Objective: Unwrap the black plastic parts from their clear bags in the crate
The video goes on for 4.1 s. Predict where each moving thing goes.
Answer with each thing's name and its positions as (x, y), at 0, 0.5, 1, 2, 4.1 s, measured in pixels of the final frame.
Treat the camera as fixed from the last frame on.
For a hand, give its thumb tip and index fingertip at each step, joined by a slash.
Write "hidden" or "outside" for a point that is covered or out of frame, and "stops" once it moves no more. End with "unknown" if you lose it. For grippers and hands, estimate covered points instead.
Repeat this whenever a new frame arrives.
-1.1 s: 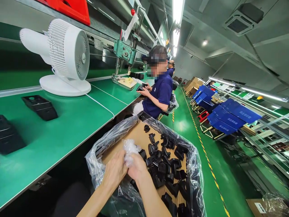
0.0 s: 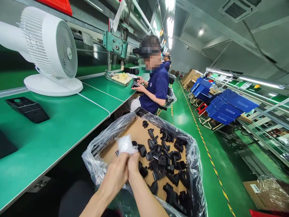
crumpled wad of clear plastic bags: (126, 145) (129, 145) (128, 146) (121, 147) (121, 153)
left hand: (126, 160)/(129, 159) (130, 156)/(129, 156) (126, 154)/(125, 150) (119, 151)/(121, 142) (119, 160)/(121, 151)

